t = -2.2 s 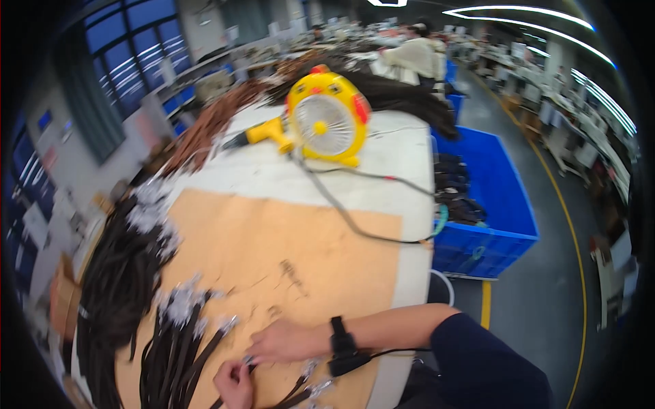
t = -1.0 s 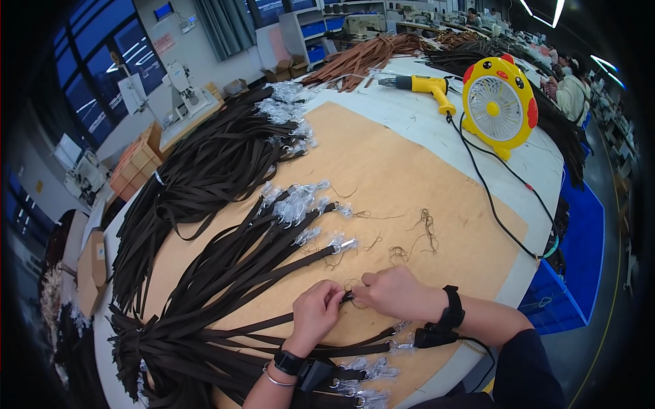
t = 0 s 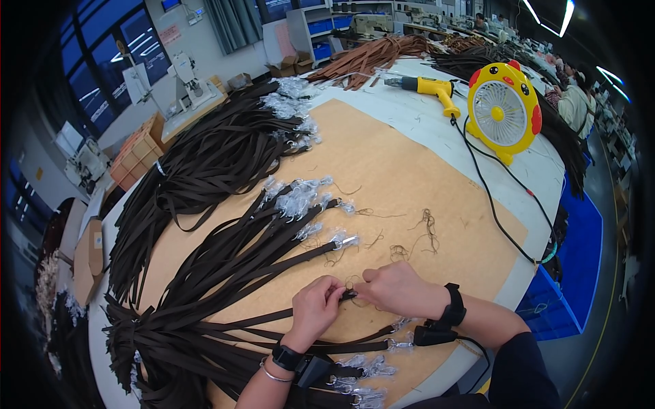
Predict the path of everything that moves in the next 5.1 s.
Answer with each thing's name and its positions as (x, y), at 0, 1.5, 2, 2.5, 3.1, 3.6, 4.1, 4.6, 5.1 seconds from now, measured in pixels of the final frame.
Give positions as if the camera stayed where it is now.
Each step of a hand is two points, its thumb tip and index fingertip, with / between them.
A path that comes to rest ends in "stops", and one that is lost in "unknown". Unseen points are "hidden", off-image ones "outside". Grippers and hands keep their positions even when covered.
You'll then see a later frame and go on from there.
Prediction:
small metal thread snips: (352, 292) (361, 277) (355, 300) (365, 277) (358, 292) (355, 300) (353, 301) (378, 265) (383, 238)
left hand: (342, 290)/(339, 288) (316, 289)/(319, 270) (333, 308)/(331, 301) (343, 318)/(341, 309) (340, 294)/(340, 296) (341, 295)/(340, 297) (339, 295)/(337, 298) (336, 292)/(341, 272) (334, 322)/(332, 311)
right hand: (363, 298)/(370, 291) (356, 283)/(357, 271) (351, 319)/(360, 313) (356, 289)/(367, 291) (366, 296)/(369, 286) (364, 305)/(369, 298) (360, 307)/(364, 299) (374, 277)/(375, 267) (384, 251)/(381, 240)

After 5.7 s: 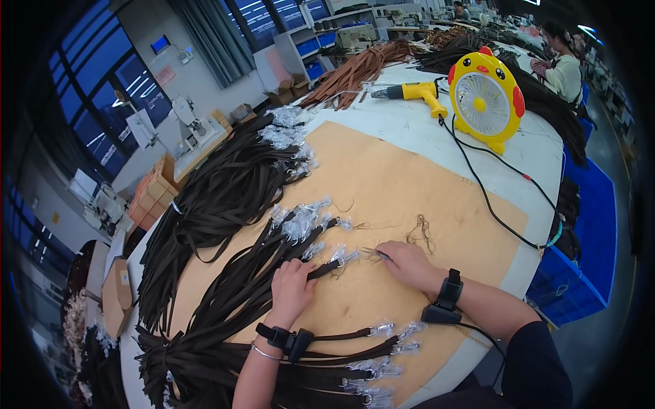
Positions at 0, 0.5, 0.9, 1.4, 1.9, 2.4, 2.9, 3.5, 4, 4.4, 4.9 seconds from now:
small metal thread snips: (380, 254) (376, 255) (348, 271) (356, 277) (364, 283) (364, 282) (361, 280) (355, 293) (361, 279) (359, 277) (360, 291)
dark strap with metal clasp: (264, 304) (266, 328) (265, 325) (264, 324) (266, 322) stops
left hand: (313, 282)/(312, 268) (331, 302)/(335, 304) (337, 307)/(338, 298) (340, 310)/(343, 299) (341, 310)/(336, 297) (351, 309)/(346, 302) (349, 311)/(343, 294) (343, 306)/(339, 303) (351, 308)/(345, 298) (349, 299)/(347, 300) (345, 297)/(346, 299)
right hand: (385, 258)/(377, 253) (374, 259)/(372, 253) (347, 276)/(361, 273) (339, 284)/(348, 279) (358, 294)/(362, 283) (360, 290)/(361, 283) (353, 286)/(360, 286) (348, 307)/(352, 304) (352, 292)/(355, 288) (346, 281)/(349, 276) (368, 297)/(362, 286)

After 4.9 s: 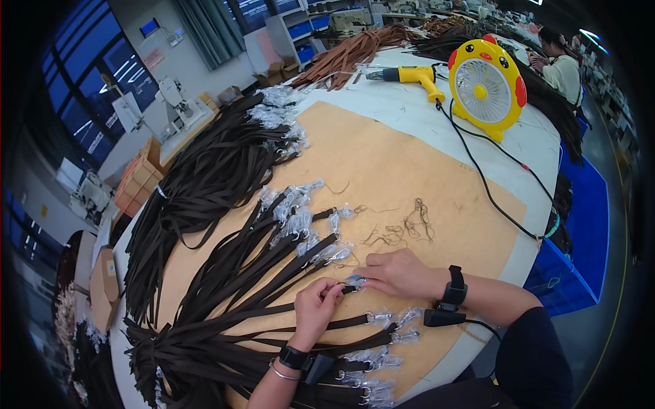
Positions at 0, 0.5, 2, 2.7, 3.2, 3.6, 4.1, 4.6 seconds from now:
small metal thread snips: (355, 280) (353, 286) (358, 279) (364, 260) (366, 265) (363, 273) (367, 280) (354, 292)
left hand: (339, 286)/(340, 288) (341, 285)/(340, 288) (335, 288)/(334, 289) (326, 299)/(334, 286) (320, 263)/(315, 285) (335, 269)/(341, 283) (342, 288)/(339, 288) (339, 286)/(339, 290)
right hand: (364, 286)/(358, 274) (364, 291)/(358, 282) (360, 290)/(358, 282) (361, 271)/(365, 261) (366, 271)/(364, 265) (366, 278)/(366, 270) (367, 292)/(362, 280) (363, 297)/(362, 287)

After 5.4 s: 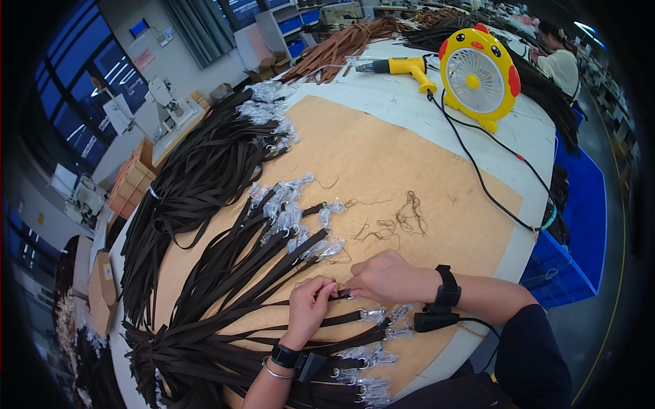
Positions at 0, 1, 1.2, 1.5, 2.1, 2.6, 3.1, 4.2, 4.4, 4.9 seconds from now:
small metal thread snips: (346, 291) (343, 292) (343, 292) (346, 289) (354, 284) (349, 289) hidden (354, 264) (354, 258) (308, 295)
dark strap with metal clasp: (260, 306) (259, 306) (259, 305) (259, 307) (259, 308) (260, 307) (261, 307) (257, 311) (253, 325) (248, 338)
left hand: (332, 283)/(331, 290) (329, 285)/(329, 292) (330, 284)/(329, 293) (325, 280)/(328, 285) (334, 296)/(333, 290) (335, 296)/(334, 293) (334, 294)/(334, 291) (334, 300)/(325, 293) (310, 290)/(317, 292) (293, 297)/(306, 307)
right hand: (355, 297)/(355, 287) (352, 297)/(350, 288) (352, 297)/(350, 287) (350, 296)/(347, 287) (357, 293)/(356, 281) (357, 296)/(355, 287) (355, 297)/(360, 291) (350, 273)/(348, 259) (348, 273)/(343, 255) (321, 306)/(308, 289)

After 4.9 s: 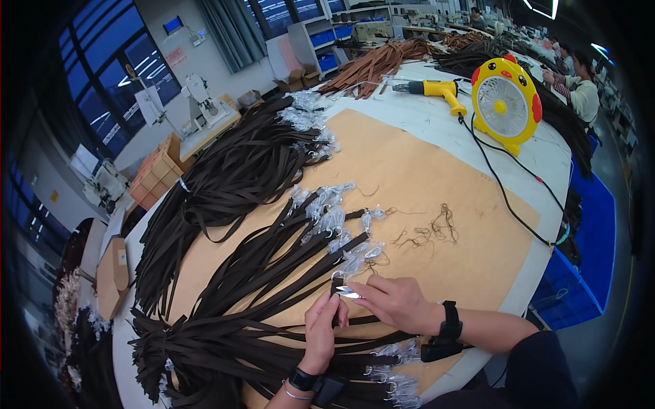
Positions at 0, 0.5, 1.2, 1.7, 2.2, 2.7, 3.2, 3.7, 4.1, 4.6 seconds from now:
small metal thread snips: (350, 292) (349, 294) (348, 292) (350, 291) (371, 286) (377, 284) (395, 248) (413, 213) (393, 240) (388, 274)
dark strap with metal clasp: (278, 334) (279, 333) (279, 333) (279, 334) (279, 335) (279, 335) (281, 336) (296, 326) stops
dark strap with metal clasp: (276, 305) (276, 305) (276, 305) (276, 305) (276, 305) (276, 305) (276, 305) (274, 304) (291, 317) (292, 317)
left hand: (334, 294)/(345, 305) (334, 296)/(349, 299) (333, 296)/(343, 308) (335, 296)/(347, 304) (332, 297)/(350, 290) (331, 302)/(352, 292) (367, 333)/(374, 325) (335, 282)/(335, 272) (357, 300)/(362, 294) (371, 305)/(363, 295)
right hand: (360, 304)/(351, 286) (363, 303)/(351, 286) (361, 302)/(350, 286) (360, 301)/(350, 286) (368, 294)/(361, 271) (370, 291)/(364, 269) (385, 254)/(382, 237) (404, 225)/(399, 235) (394, 247)/(391, 252) (387, 285)/(384, 272)

